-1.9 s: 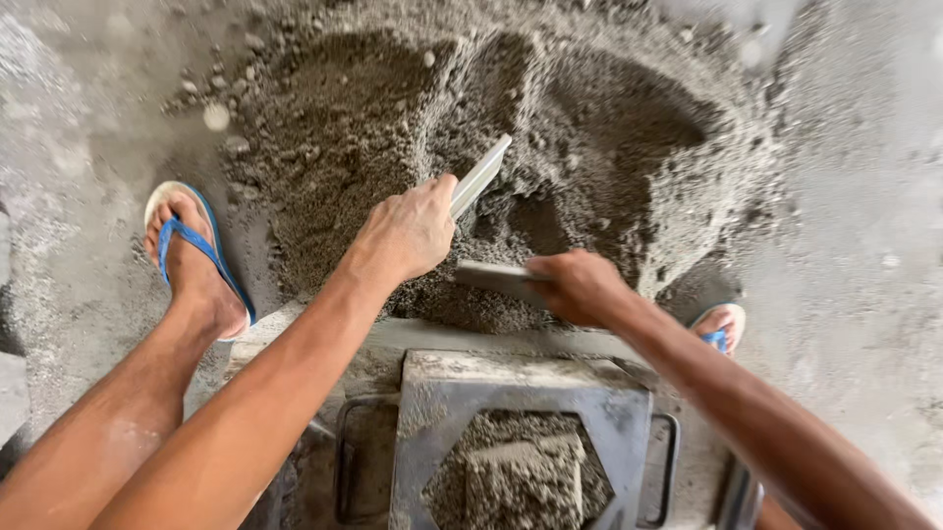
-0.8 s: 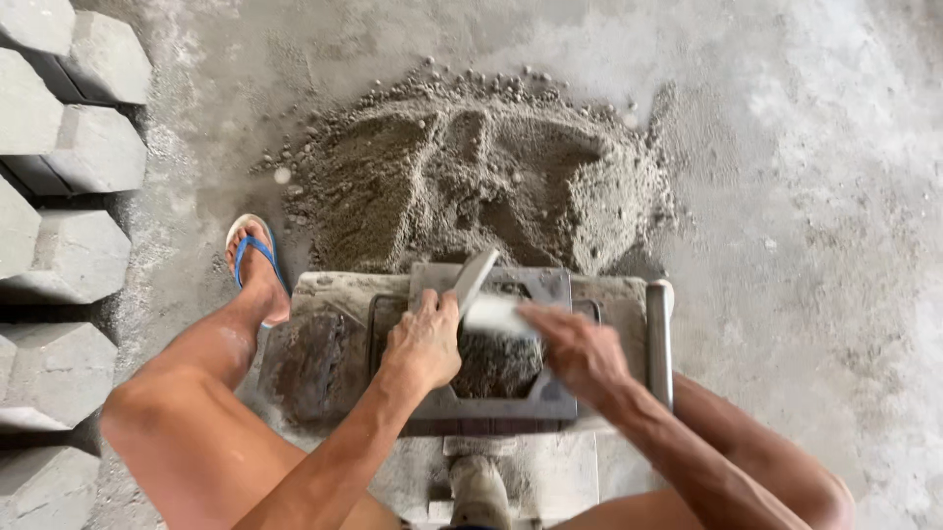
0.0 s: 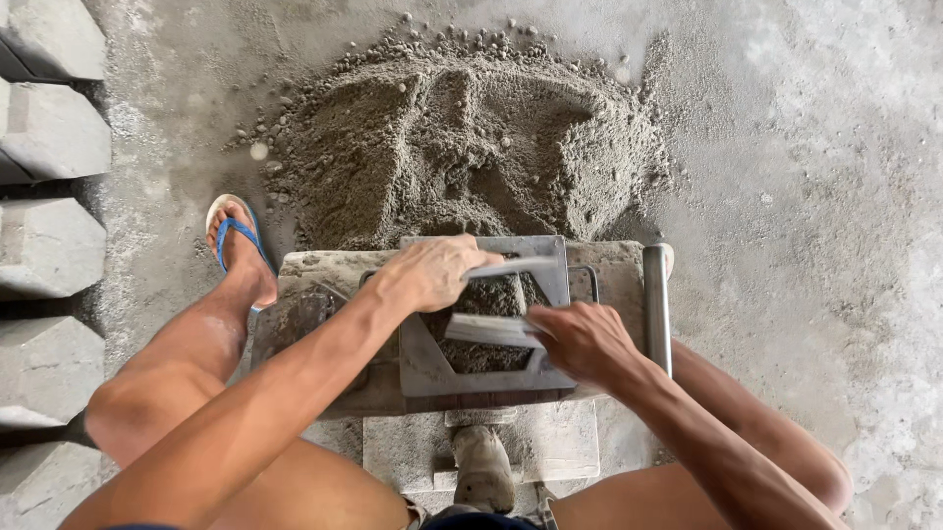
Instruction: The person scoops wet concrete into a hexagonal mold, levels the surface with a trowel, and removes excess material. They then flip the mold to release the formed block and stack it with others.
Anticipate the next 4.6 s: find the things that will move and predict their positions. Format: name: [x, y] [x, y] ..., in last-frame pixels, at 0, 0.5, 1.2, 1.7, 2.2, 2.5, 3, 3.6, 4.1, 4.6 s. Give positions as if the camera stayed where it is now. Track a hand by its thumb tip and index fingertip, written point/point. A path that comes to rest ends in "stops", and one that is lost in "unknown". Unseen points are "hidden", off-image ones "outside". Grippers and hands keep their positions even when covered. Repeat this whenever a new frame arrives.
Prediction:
light metal scraper plate: [504, 266] [490, 157] [457, 178] stops
gray metal scraper plate: [495, 331] [586, 191] [536, 178] stops
steel hexagonal mold with handles: [486, 317] [486, 317] [486, 320] [483, 305] [500, 304] stops
wooden hexagonal tamper: hidden hidden hidden hidden [217, 490] [223, 482] [60, 436] [539, 295] [535, 304] [488, 311]
steel rod: [657, 327] [657, 327] [657, 327] [657, 327] [657, 327] [657, 327] [657, 327] [664, 334] [687, 328] [543, 386]
left hand: [466, 281]/[495, 272] [458, 181]/[469, 174] [391, 275]/[386, 279] [409, 271]/[420, 271] [204, 447]/[182, 431] [267, 473]/[227, 459] [120, 385]/[84, 329] [582, 319]/[548, 270] [563, 326]/[549, 284] [476, 320]/[478, 271]
right hand: [545, 338]/[549, 349] [589, 201]/[600, 212] [600, 294]/[601, 292] [509, 272]/[517, 279] [136, 448]/[145, 452] [182, 474]/[191, 470] [346, 347]/[333, 281] [651, 312]/[674, 301] [696, 277]/[685, 268] [518, 346]/[519, 379]

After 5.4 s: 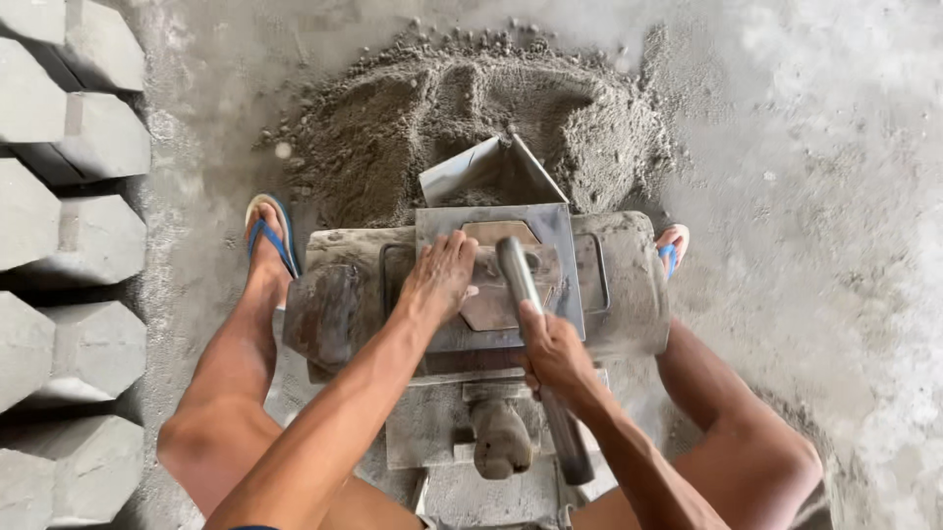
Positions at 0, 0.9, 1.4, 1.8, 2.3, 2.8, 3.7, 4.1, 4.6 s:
wooden hexagonal tamper: [497, 274] [501, 277] [504, 276] [368, 259] [239, 462] [234, 440] stops
steel rod: [544, 361] [612, 345] [588, 308] [499, 294] stops
thin rectangular trowel blade: hidden hidden hidden hidden hidden hidden [799, 503] [701, 325] [655, 339]
left hand: [475, 302]/[470, 263] [542, 307]/[516, 255] [525, 300]/[515, 257] [390, 282]/[374, 229] [244, 470]/[202, 446] [211, 314]/[178, 291] [764, 329]/[773, 289] [773, 334]/[738, 325] [756, 282]/[711, 280]
right hand: [530, 311]/[525, 352] [635, 345]/[621, 321] [619, 317]/[625, 301] [420, 254]/[413, 245] [205, 468]/[213, 447] [278, 336]/[263, 304] [849, 463]/[886, 457] [696, 341]/[695, 338] [635, 338]/[644, 349]

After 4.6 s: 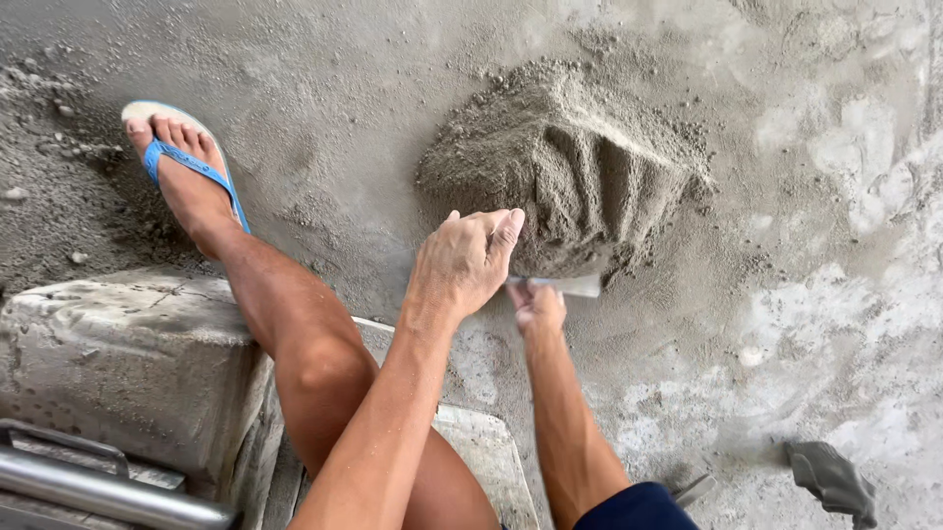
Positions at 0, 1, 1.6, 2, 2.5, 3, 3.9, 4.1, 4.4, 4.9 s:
thin rectangular trowel blade: [557, 286] [472, 294] [118, 207] [107, 318] [124, 316] [151, 231] [106, 349] [173, 386] [208, 374] [165, 267]
left hand: [524, 223]/[511, 228] [238, 270]/[245, 239] [81, 337]/[105, 290] [5, 362]/[36, 311] outside/[29, 315] [119, 327]/[122, 288] [31, 401]/[46, 346] [125, 368]/[126, 326] [130, 365]/[131, 322] [121, 365]/[130, 321]
right hand: [534, 293]/[556, 298] [489, 319]/[509, 297] [238, 203]/[226, 184] [186, 281]/[168, 290] [193, 319]/[192, 271] [264, 206]/[272, 185] [172, 340]/[220, 334] [242, 377]/[292, 372] [278, 367]/[318, 355] [270, 253]/[270, 232]

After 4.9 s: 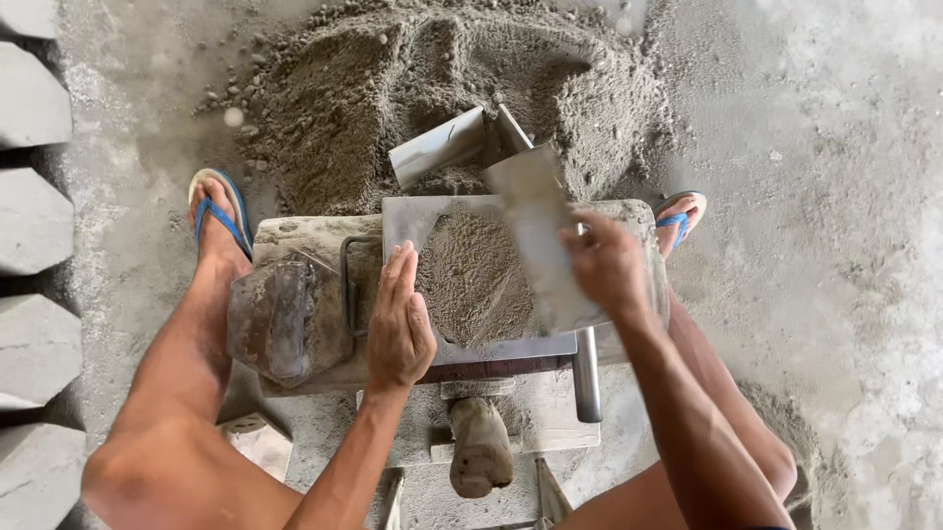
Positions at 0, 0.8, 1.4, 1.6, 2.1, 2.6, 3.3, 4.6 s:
steel rod: [585, 339] [585, 339] [585, 339] [585, 339] [585, 339] [585, 339] [586, 317] [615, 315]
thin rectangular trowel blade: [545, 240] [500, 253] [840, 479] [915, 514] [801, 519] stops
dark metal hexagonal press lid: [289, 317] [289, 317] [289, 317] [289, 317] [289, 317] [299, 314] [401, 287] [484, 273]
left hand: [416, 305]/[418, 260] [342, 319]/[351, 259] [938, 484]/[937, 477] outside [639, 320]/[655, 294] [305, 299]/[264, 293] [443, 313]/[428, 259] [548, 291]/[524, 223]
right hand: [560, 242]/[566, 222] [510, 271]/[534, 242] outside outside [689, 334]/[674, 327] [340, 316]/[323, 297] [608, 328]/[605, 322] [625, 314]/[618, 302]

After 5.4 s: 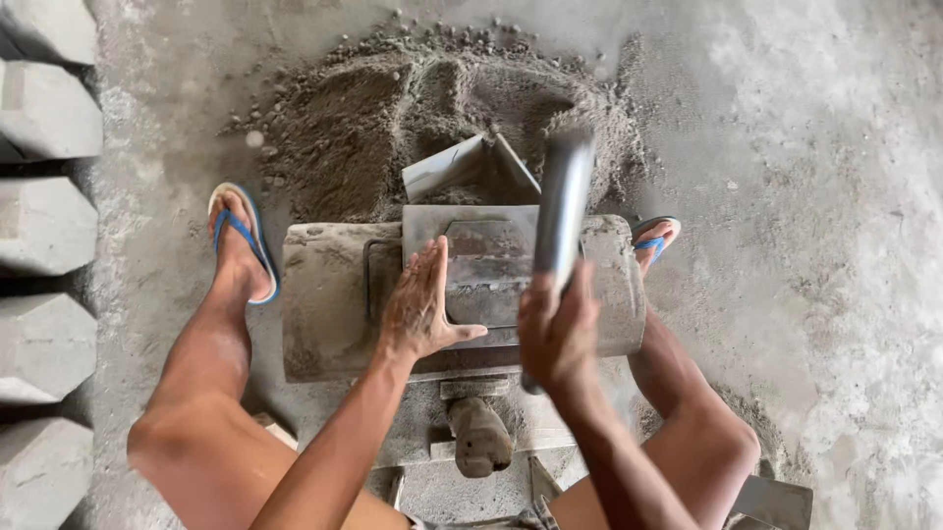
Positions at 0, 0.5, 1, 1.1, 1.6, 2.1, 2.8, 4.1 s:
steel rod: [553, 258] [507, 327] [535, 314] [534, 328] [595, 223] [527, 282] [523, 319] [522, 316]
right hand: [549, 277]/[543, 281] [497, 299]/[494, 365] [523, 311]/[522, 332] [521, 302]/[521, 340] [589, 241]/[575, 264] [516, 290]/[525, 315] [517, 308]/[510, 338] [522, 311]/[511, 339]

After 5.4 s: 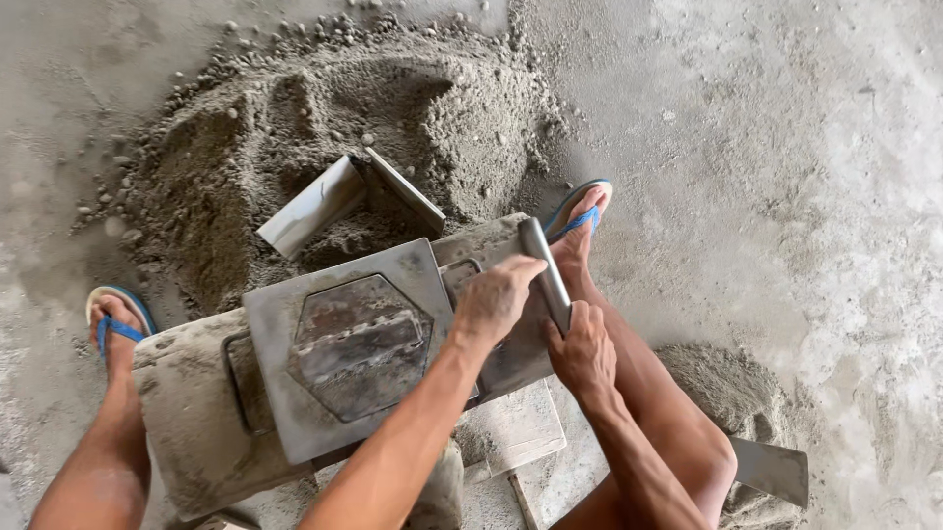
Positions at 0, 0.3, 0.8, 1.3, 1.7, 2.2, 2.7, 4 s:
steel hexagonal mold with handles: [358, 347] [358, 347] [374, 387] [360, 354] outside [447, 465] [424, 471] [424, 471]
dark metal hexagonal press lid: [359, 346] [359, 346] [375, 385] [362, 353] outside outside outside [213, 451]
left hand: [529, 295]/[550, 279] [297, 284]/[303, 273] [233, 383]/[239, 390] [219, 356]/[240, 378] outside [342, 461]/[357, 474] outside [217, 463]/[176, 460]
right hand: [546, 329]/[570, 332] [542, 325]/[572, 307] [468, 299]/[470, 297] [454, 276]/[453, 272] [542, 460]/[534, 454] [532, 410]/[528, 407] outside [210, 440]/[192, 440]

